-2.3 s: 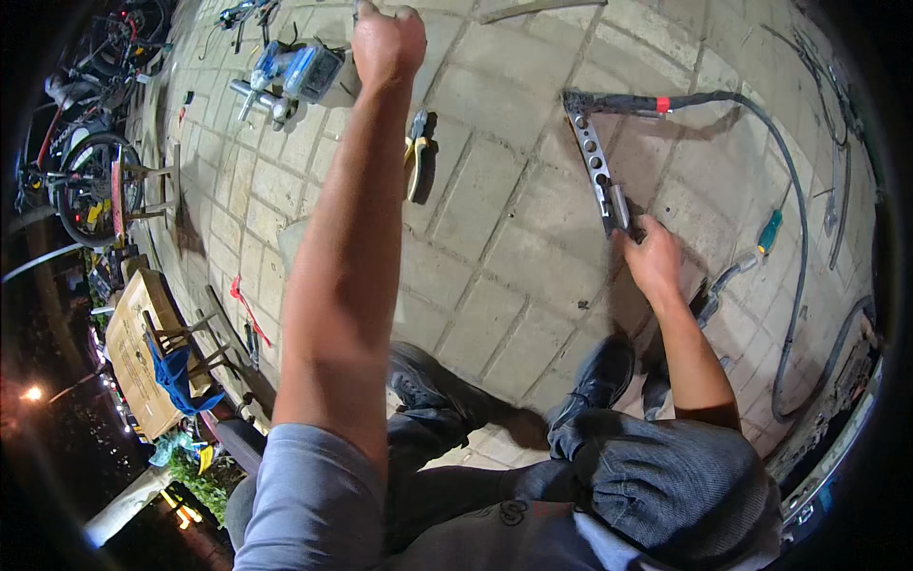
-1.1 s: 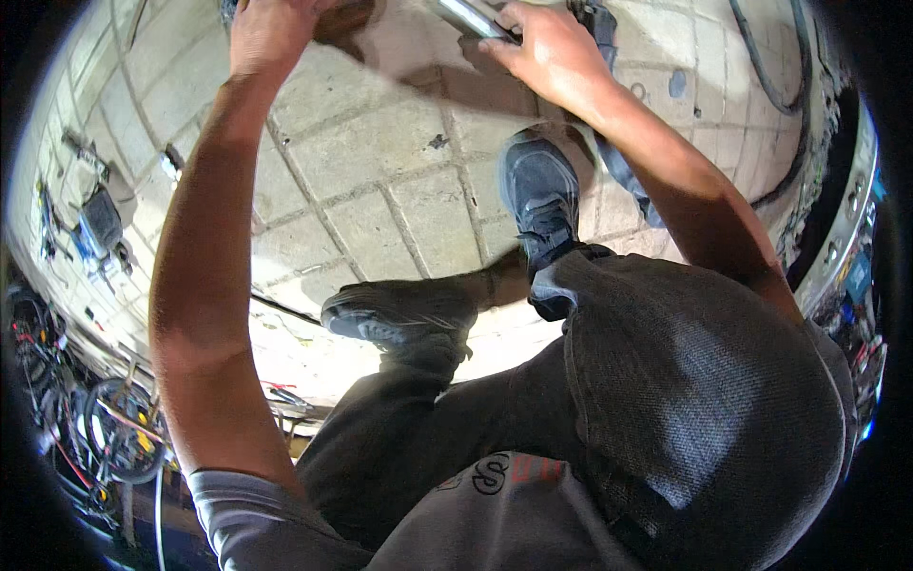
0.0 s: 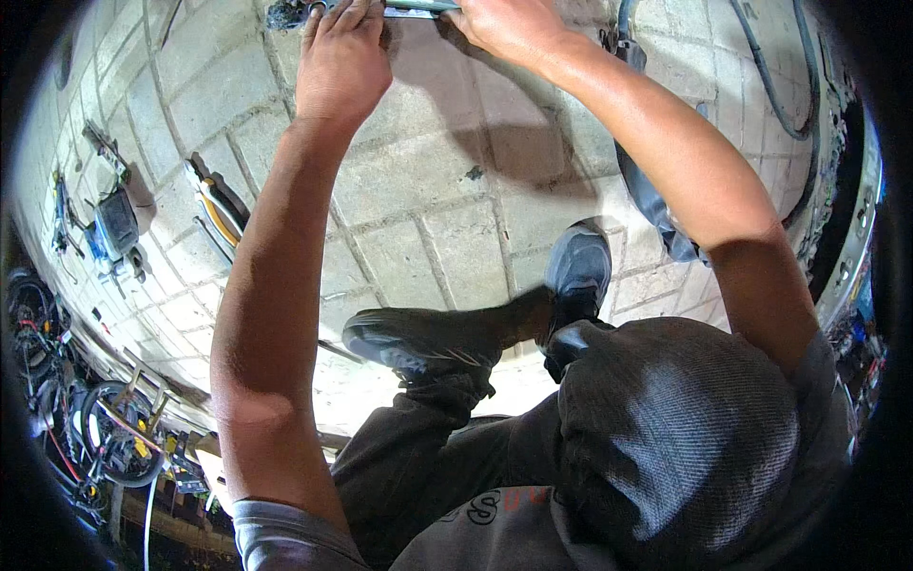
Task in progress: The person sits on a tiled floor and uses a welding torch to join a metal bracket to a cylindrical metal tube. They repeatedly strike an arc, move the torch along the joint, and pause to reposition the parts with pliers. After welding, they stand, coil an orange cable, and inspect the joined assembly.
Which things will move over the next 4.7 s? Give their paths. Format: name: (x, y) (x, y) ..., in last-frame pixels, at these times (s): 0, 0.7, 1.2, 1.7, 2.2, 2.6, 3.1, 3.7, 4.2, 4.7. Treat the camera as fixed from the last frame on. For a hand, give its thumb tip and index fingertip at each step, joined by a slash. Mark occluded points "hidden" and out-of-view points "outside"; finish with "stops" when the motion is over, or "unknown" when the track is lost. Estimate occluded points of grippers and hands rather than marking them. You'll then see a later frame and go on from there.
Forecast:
short metal tube: (418, 4) (427, 2) (416, 1) (451, 7) (423, 10) (403, 3) outside (444, 101) (466, 283) (639, 227)
perforated metal bracket: (382, 11) (396, 6) (381, 5) (421, 10) (394, 9) (402, 5) stops
left hand: (376, 30)/outside (379, 4)/outside (370, 5)/outside (398, 13)/(396, 11) (395, 11)/(393, 8) (438, 277)/(433, 223) outside/(253, 540) outside/(291, 532) outside/(297, 537) outside/(308, 538)
right hand: (463, 7)/(467, 6) (577, 42)/(590, 34) (557, 95)/(562, 75) (561, 114)/(567, 91) (490, 46)/(469, 26) (486, 38)/(451, 11) (491, 33)/(460, 10) (480, 128)/(472, 89) (489, 308)/(487, 284) (674, 255)/(667, 231)

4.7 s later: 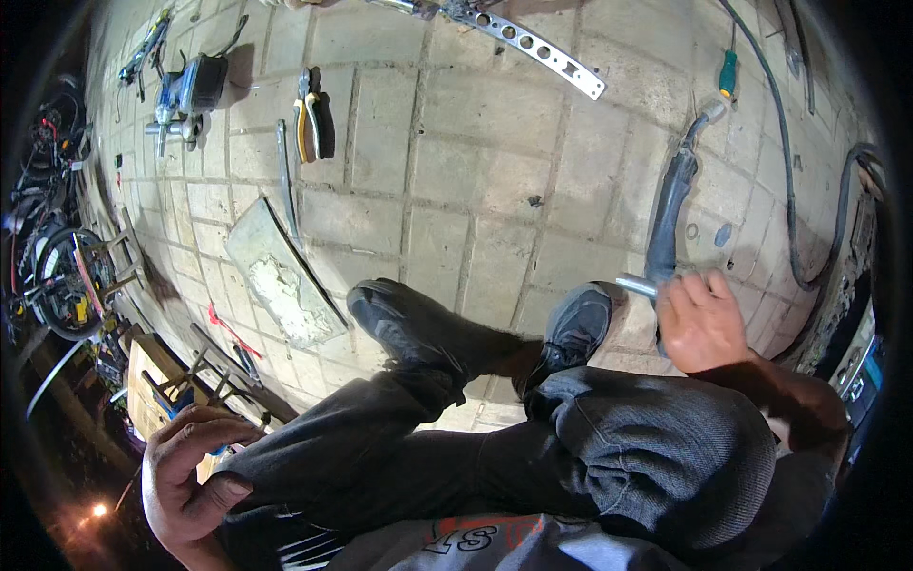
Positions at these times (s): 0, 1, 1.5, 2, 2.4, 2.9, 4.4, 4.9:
short metal tube: (648, 288) (488, 282) (460, 290) (475, 272) (502, 218) (505, 225) (484, 219) (504, 233)
left hand: (256, 492)/(243, 434) (252, 455)/(244, 409) (236, 445)/(246, 403) (229, 463)/(236, 411) (235, 472)/(235, 418) (239, 469)/(230, 436) (233, 479)/(227, 432) (231, 482)/(228, 445)
right hand: (669, 320)/(669, 299) (514, 285)/(517, 280) (486, 290)/(492, 286) (499, 275)/(502, 270) (521, 226)/(522, 220) (532, 233)/(531, 225) (650, 198)/(665, 158) (526, 247)/(528, 234)

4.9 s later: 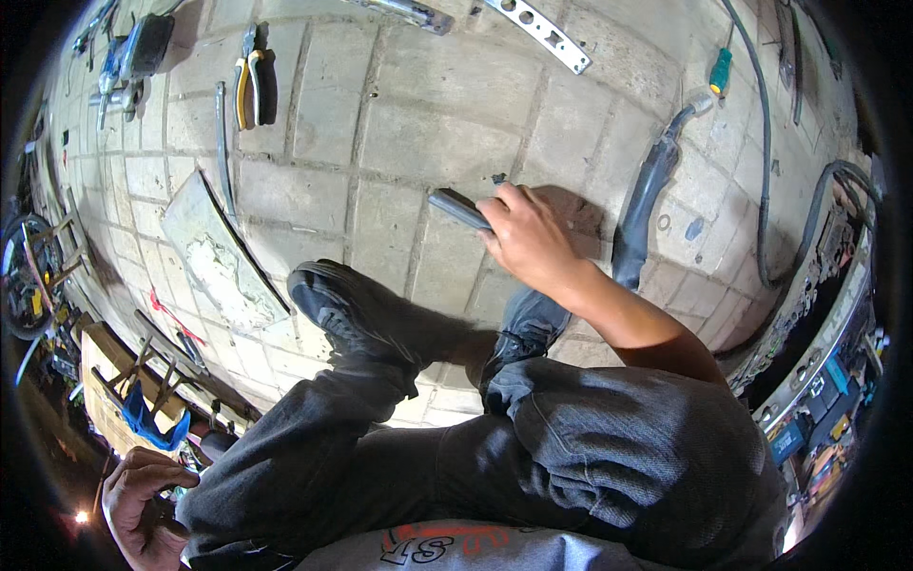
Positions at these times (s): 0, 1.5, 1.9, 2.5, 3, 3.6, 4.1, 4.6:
yellow-handled pliers: (250, 77) (250, 77) (250, 77) (250, 77) (250, 77) (250, 77) (246, 60) (256, 10)
perforated bracket with welded tube: (404, 10) (404, 10) (404, 10) (404, 10) (404, 10) (404, 10) (404, 10) outside
left hand: (184, 526)/(173, 474) (173, 519)/(166, 468) (170, 516)/(164, 463) (168, 512)/(161, 459) (143, 454)/(144, 393) (213, 50)/(211, 36) (248, 96)/(213, 84) (205, 37)/(221, 8)
right hand: (486, 229)/(490, 215) (481, 228)/(481, 218) (479, 228)/(479, 217) (474, 235)/(475, 215) (622, 112)/(629, 93) (677, 247)/(672, 186) (569, 215)/(571, 192) (564, 212)/(571, 194)

